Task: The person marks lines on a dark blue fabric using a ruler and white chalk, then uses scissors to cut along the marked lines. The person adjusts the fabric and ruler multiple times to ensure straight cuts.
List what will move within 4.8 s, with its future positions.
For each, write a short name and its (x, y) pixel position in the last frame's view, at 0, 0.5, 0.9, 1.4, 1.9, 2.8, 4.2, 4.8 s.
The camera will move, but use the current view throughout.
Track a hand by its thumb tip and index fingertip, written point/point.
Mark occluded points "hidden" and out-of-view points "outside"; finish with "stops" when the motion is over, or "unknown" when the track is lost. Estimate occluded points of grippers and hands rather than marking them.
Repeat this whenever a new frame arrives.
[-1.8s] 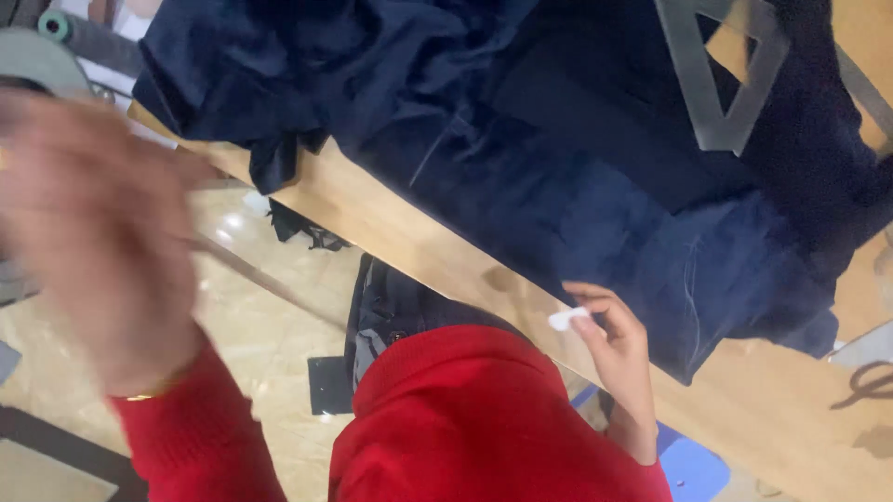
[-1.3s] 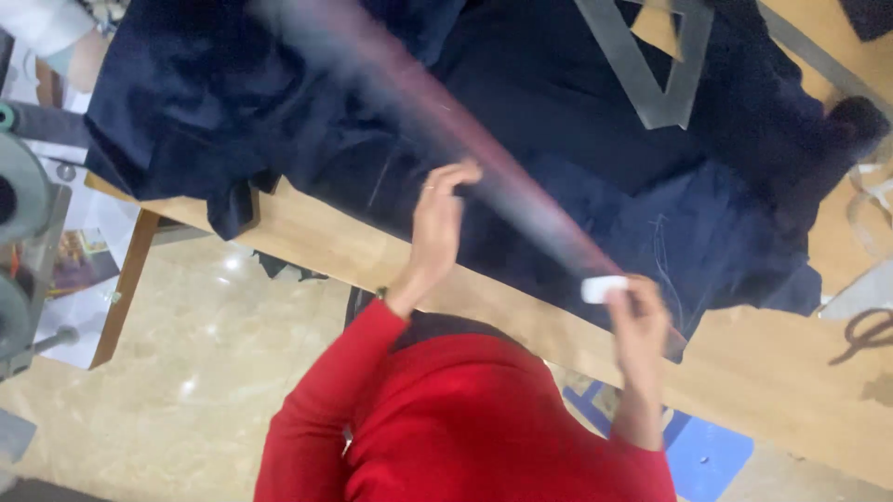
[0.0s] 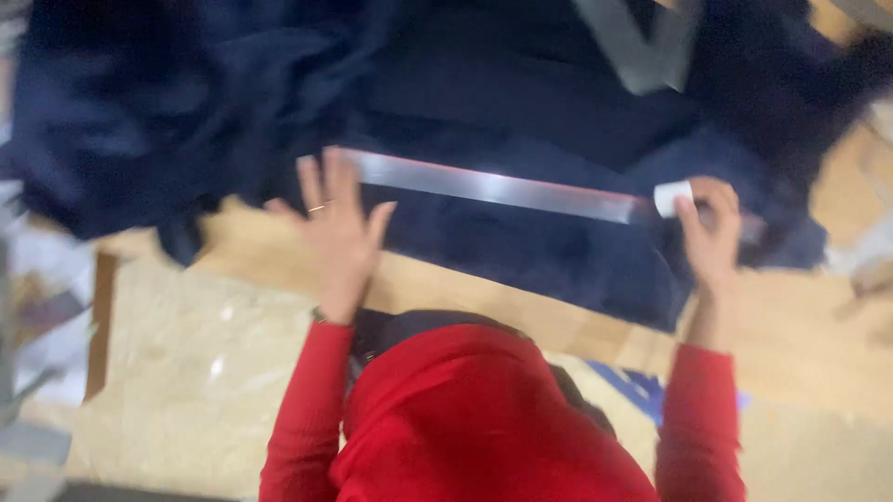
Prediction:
long clear ruler with red edge: (547, 197) (534, 195) (534, 193) (545, 194) (541, 196) (551, 196) (542, 193) (507, 132)
white tailor's chalk: (673, 198) (729, 219) (724, 218) (720, 219) (670, 256) (668, 283) stops
left hand: (392, 203)/(351, 154) (405, 194)/(359, 157) (408, 193)/(360, 156) (397, 197)/(355, 157) (389, 182)/(359, 166) (552, 263)/(553, 244) (570, 215)/(564, 183) (538, 162)/(538, 138)
right hand: (681, 197)/(683, 195) (737, 219)/(733, 228) (732, 218)/(728, 224) (730, 222)/(732, 224) (679, 257)/(675, 261) (867, 208)/(863, 211) (820, 264)/(828, 256) (798, 284)/(827, 273)

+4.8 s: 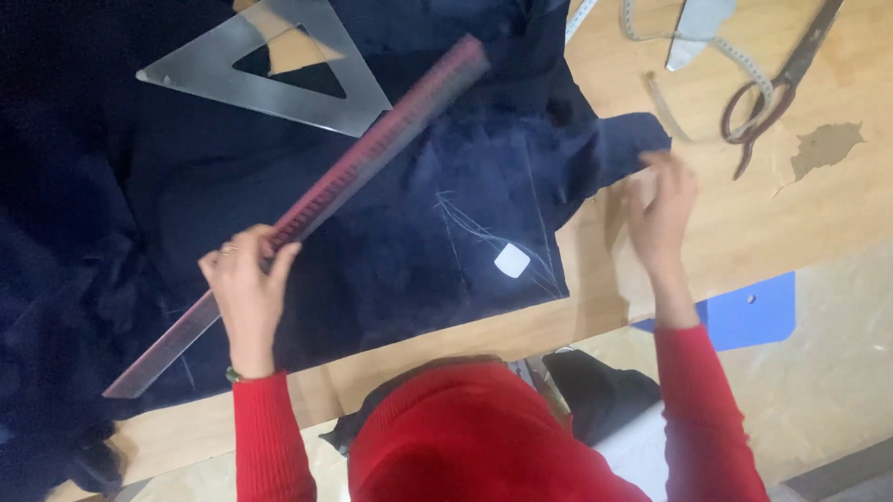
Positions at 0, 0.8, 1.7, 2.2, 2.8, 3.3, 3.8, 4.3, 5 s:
long clear ruler with red edge: (297, 223) (277, 188) stops
white tailor's chalk: (512, 261) (508, 266) hidden hidden hidden (404, 255) stops
white measuring tape: (719, 56) (679, 99) (612, 148) (614, 147) (610, 155) (614, 156) (614, 166) (616, 172) (633, 182)
left hand: (297, 247)/(274, 234) (516, 276)/(506, 261) (459, 259)/(449, 225) (457, 258)/(449, 224) (457, 255)/(452, 220) (479, 238)/(486, 222) (485, 235)/(479, 231) (483, 231)/(480, 228) (519, 244)/(525, 244)
right hand: (634, 180)/(641, 158) (601, 151)/(602, 148) (456, 229)/(455, 229) (457, 228)/(455, 226) (497, 239)/(499, 238) (496, 240)/(497, 239) (537, 251)/(543, 253) (533, 258)/(536, 261) (578, 264)/(586, 263)

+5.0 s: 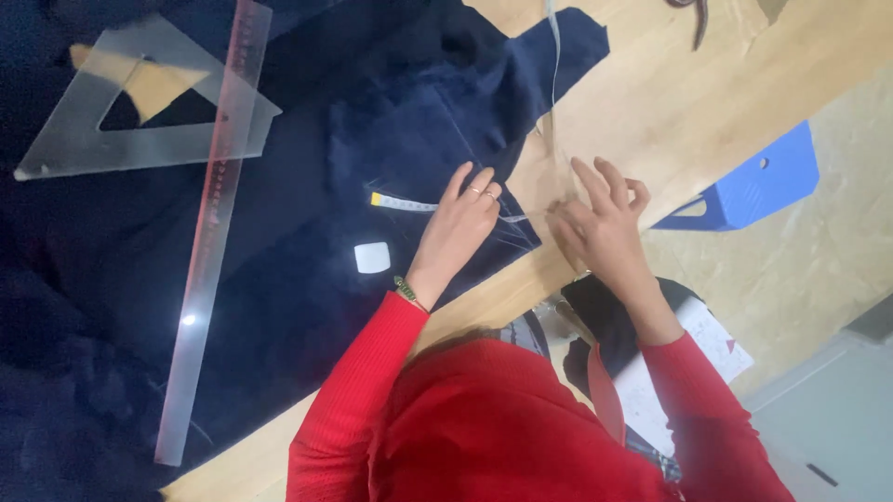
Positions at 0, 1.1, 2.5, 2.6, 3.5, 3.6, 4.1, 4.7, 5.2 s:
long clear ruler with red edge: (212, 230) (212, 230) (233, 283) (275, 304) (332, 301) (328, 308) (322, 296) (326, 275) (314, 286)
white tailor's chalk: (371, 257) (371, 257) (404, 231) (417, 247) (397, 278) (392, 280) (464, 173) (457, 156) (460, 149)
white measuring tape: (550, 132) (575, 189) (589, 45) (590, 32) stops
left hand: (482, 210)/(488, 208) (484, 214)/(491, 208) (196, 440)/(199, 436) (227, 439)/(223, 460) (239, 375)/(198, 390) (234, 379)/(189, 408) (242, 382)/(188, 420) (223, 392)/(169, 424) (239, 376)/(182, 413)
right hand: (552, 211)/(559, 208) (534, 260)/(537, 259) (415, 231)/(414, 220) (423, 241)/(427, 233) (402, 282)/(405, 270) (397, 284)/(400, 275) (474, 172)/(482, 170) (467, 154)/(467, 141) (468, 145)/(476, 146)

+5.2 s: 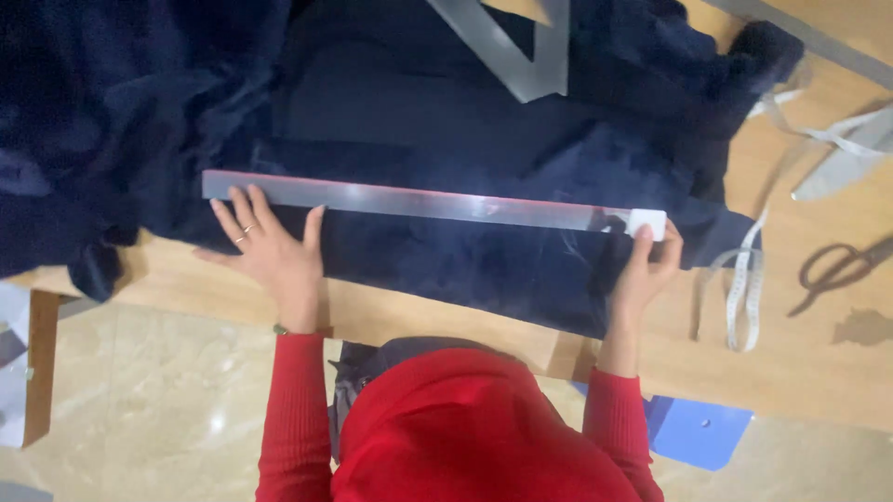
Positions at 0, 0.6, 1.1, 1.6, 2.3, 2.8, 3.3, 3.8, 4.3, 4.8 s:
long clear ruler with red edge: (430, 204) (439, 205) (430, 206) (427, 203) (427, 203) (429, 203) (458, 266) (420, 282) (409, 244) (419, 231)
white tailor's chalk: (646, 224) (540, 191) (250, 159) (391, 178) (494, 184) (624, 244) (542, 302) (549, 302) (611, 199) (633, 192)
left hand: (322, 207)/(253, 187) (322, 199)/(255, 190) (378, 223)/(340, 207) (393, 245)/(365, 199) (526, 273)/(511, 214) (504, 238)/(500, 207) (508, 279)/(506, 264) (276, 280)/(219, 286) (281, 247)/(275, 236) (288, 233)/(284, 223)
right hand: (649, 228)/(650, 233) (532, 204)/(543, 186) (261, 164)/(225, 153) (409, 184)/(389, 184) (499, 185)/(495, 189) (628, 253)/(626, 235) (539, 303)/(551, 302) (547, 303)/(554, 302) (612, 203)/(621, 199) (627, 197)/(637, 191)

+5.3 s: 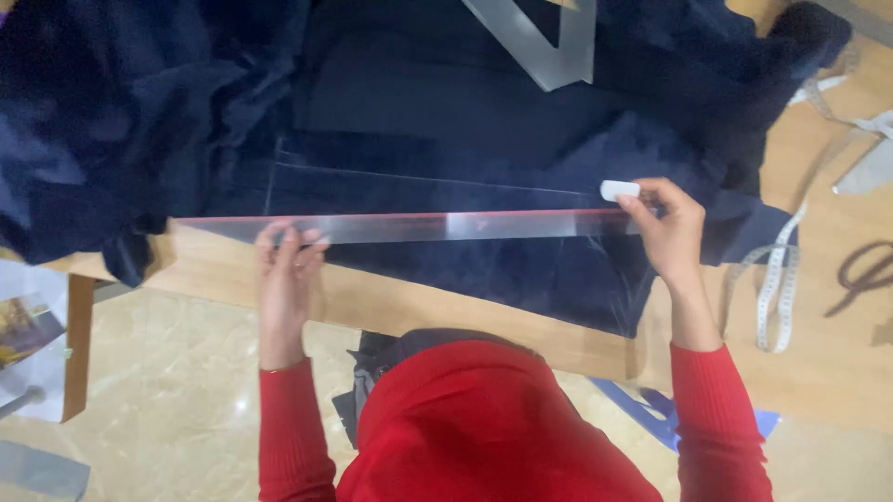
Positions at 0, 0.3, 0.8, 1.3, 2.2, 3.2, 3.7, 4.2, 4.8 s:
long clear ruler with red edge: (419, 227) (392, 217) (359, 205) (346, 197) (300, 201) (306, 187) (217, 248) (233, 248) (247, 249)
white tailor's chalk: (619, 191) (601, 188) (588, 194) (559, 192) (409, 157) (271, 162) (357, 278) (237, 314) (293, 169)
left hand: (293, 232)/(286, 226) (285, 221)/(278, 216) (282, 204)/(266, 202) (280, 188)/(269, 187) (198, 195)/(195, 194) (194, 171)/(188, 173) (107, 244)/(94, 242) unknown
right hand: (621, 198)/(629, 186) (605, 189)/(607, 188) (595, 193)/(599, 194) (559, 189)/(563, 192) (399, 158)/(405, 156) (265, 160)/(268, 160) (340, 273)/(354, 270) (245, 317)/(249, 303) (279, 174)/(285, 150)

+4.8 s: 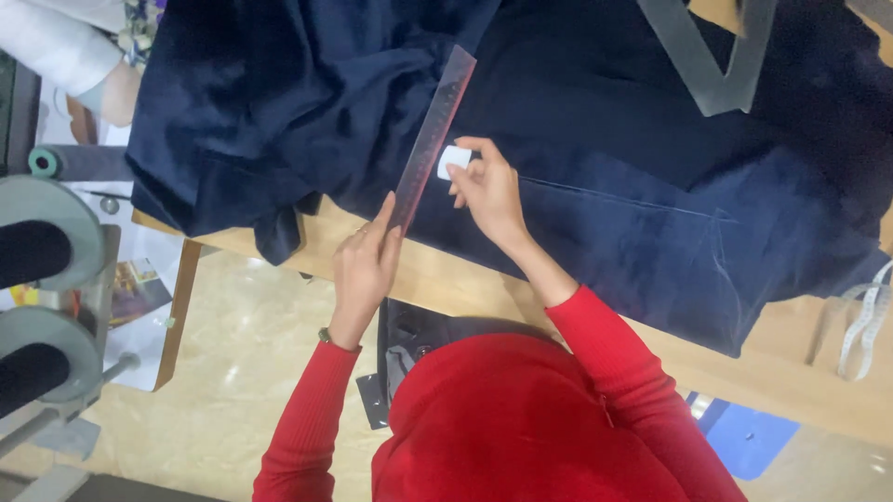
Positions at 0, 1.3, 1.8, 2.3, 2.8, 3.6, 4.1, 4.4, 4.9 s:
long clear ruler with red edge: (392, 237) (364, 250) (513, 221) (567, 112) (584, 110) stops
white tailor's chalk: (453, 163) (573, 108) (583, 110) stops
scissors with dark red handles: outside outside outside outside outside (793, 459) (789, 432) (792, 420) (766, 415)
left hand: (397, 233)/(394, 200) (364, 265)/(344, 227) (536, 227)/(552, 194) (660, 121)/(695, 85) (704, 355)/(719, 348) (771, 382)/(735, 361) (780, 377)/(751, 348) stops
right hand: (451, 168)/(458, 145) (570, 115)/(581, 94) (727, 274)/(752, 257) outside outside (803, 496)/(725, 457) (770, 455)/(719, 412) (771, 439)/(726, 397) (754, 438)/(703, 409)

